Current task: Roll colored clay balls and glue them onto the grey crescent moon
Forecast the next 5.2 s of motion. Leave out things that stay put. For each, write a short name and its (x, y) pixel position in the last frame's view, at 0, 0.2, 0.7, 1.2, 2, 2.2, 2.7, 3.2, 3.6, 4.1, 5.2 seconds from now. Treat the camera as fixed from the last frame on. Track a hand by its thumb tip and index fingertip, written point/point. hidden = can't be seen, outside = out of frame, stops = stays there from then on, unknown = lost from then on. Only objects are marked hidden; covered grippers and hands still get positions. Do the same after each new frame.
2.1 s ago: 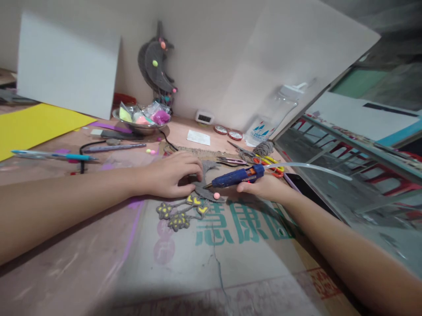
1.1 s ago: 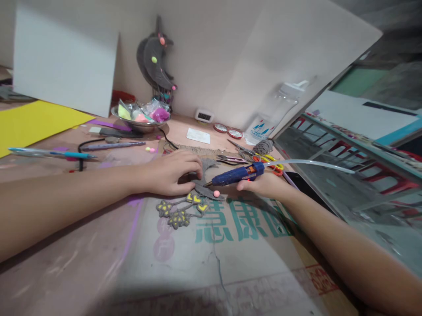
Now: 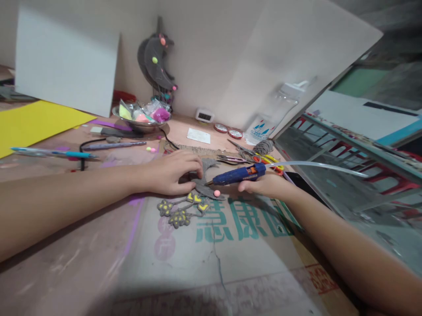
blue hot glue gun: (237, 176) (239, 176) (248, 156) (247, 156) (247, 158) (251, 154) (223, 124) (216, 131) stops
pink clay ball: (153, 149) (153, 149) (153, 149) (167, 150) (195, 152) (193, 148) (195, 150) (195, 146) (203, 157) (208, 170) (203, 161)
yellow-green clay ball: (149, 148) (149, 148) (149, 148) (163, 151) (191, 157) (189, 153) (197, 156) (201, 150) (209, 160) (214, 175) (237, 158)
left hand: (191, 183)/(200, 180) (191, 184)/(200, 181) (170, 133)/(175, 135) (153, 150)/(151, 153) (195, 152)/(195, 154) (195, 149)/(196, 156) (194, 154)/(196, 154) (196, 152)/(199, 152) (205, 164)/(208, 163) (211, 177)/(212, 171) (207, 166)/(205, 164)
right hand: (234, 187)/(234, 186) (237, 185)/(238, 187) (241, 162)/(237, 175) (240, 161)/(236, 174) (239, 161)/(235, 173) (244, 157)/(236, 167) (220, 131)/(220, 135) (219, 137)/(218, 139) (220, 169)/(218, 155) (214, 179)/(211, 175) (237, 160)/(238, 154)

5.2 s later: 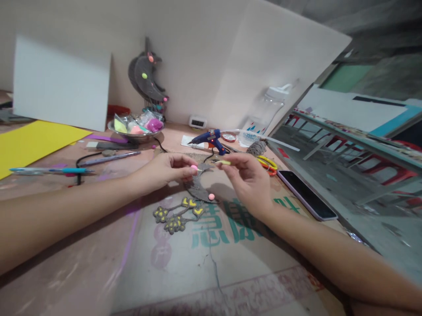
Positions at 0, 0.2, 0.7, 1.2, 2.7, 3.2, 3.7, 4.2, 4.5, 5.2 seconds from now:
pink clay ball: (194, 168) (195, 167) (198, 175) (200, 180) (196, 181) (203, 183) (233, 184) hidden hidden hidden
yellow-green clay ball: (225, 162) (226, 158) (209, 178) hidden hidden (214, 176) stops
left hand: (199, 172)/(197, 170) (199, 171)/(198, 171) (202, 179)/(202, 178) (204, 184)/(203, 182) (199, 185)/(199, 183) (205, 184)/(210, 159) (189, 172)/(195, 163) (188, 176)/(195, 173) (189, 177)/(194, 173) (189, 178)/(195, 168)
right hand: (225, 164)/(226, 159) (225, 157)/(226, 157) (207, 180)/(208, 177) (207, 182)/(205, 182) (213, 173)/(209, 176) (209, 185)/(200, 174) (234, 184)/(232, 183) (218, 186)/(206, 157) (223, 200)/(210, 168) (218, 188)/(211, 158)

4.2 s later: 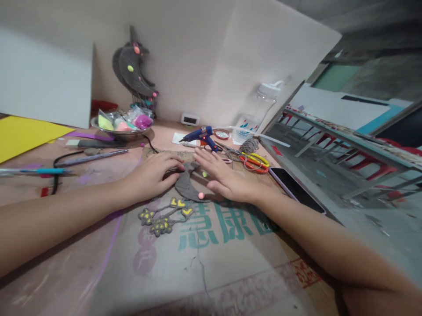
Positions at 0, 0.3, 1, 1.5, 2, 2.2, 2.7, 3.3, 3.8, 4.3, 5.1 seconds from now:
pink clay ball: hidden hidden hidden hidden (222, 192) (222, 192) (211, 193) (188, 185) stops
left hand: (177, 174)/(185, 172) (178, 175)/(184, 171) (179, 176)/(185, 166) (179, 176)/(185, 167) (179, 177)/(185, 167) (179, 177)/(185, 167) (179, 177)/(184, 167) (178, 177)/(185, 167) (179, 176)/(186, 168) (187, 183)/(192, 183) (184, 184)/(193, 186)
right hand: (207, 184)/(195, 155) (213, 198)/(200, 166) (209, 187)/(202, 156) (211, 187)/(204, 156) (235, 177)/(224, 167) (231, 202)/(220, 190) (213, 195)/(207, 193) (187, 187)/(187, 187) (190, 177)/(185, 178) (199, 164)/(199, 169) (197, 164)/(196, 168)

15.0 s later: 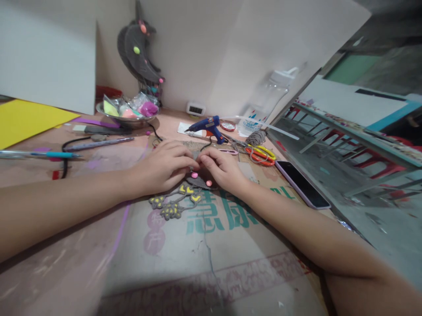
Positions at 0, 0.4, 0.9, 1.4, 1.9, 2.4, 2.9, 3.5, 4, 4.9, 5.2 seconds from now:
grey crescent moon with dangling flowers: (191, 178) (191, 178) (191, 178) (191, 178) (189, 173) (190, 173) (191, 172) (192, 170) (190, 171) (178, 179) (177, 179)
pink clay ball: (194, 175) (194, 175) (194, 175) (194, 175) (194, 175) (195, 176) (195, 175) (198, 174) (197, 174) (181, 182) (181, 182)
left hand: (187, 168)/(197, 171) (183, 166)/(189, 162) (183, 166)/(188, 164) (183, 166)/(188, 164) (183, 166)/(189, 164) (183, 166)/(189, 165) (184, 165)/(190, 164) (183, 166)/(189, 164) (183, 164)/(194, 167) (180, 164)/(193, 171) (180, 164)/(192, 171)
right hand: (202, 157)/(199, 164) (208, 158)/(200, 167) (203, 166)/(196, 176) (206, 158)/(201, 164) (211, 169)/(207, 163) (221, 172)/(229, 171) (206, 177)/(195, 148) (214, 181)/(205, 147) (220, 176)/(212, 144) (212, 189)/(200, 152) (220, 191)/(209, 155)

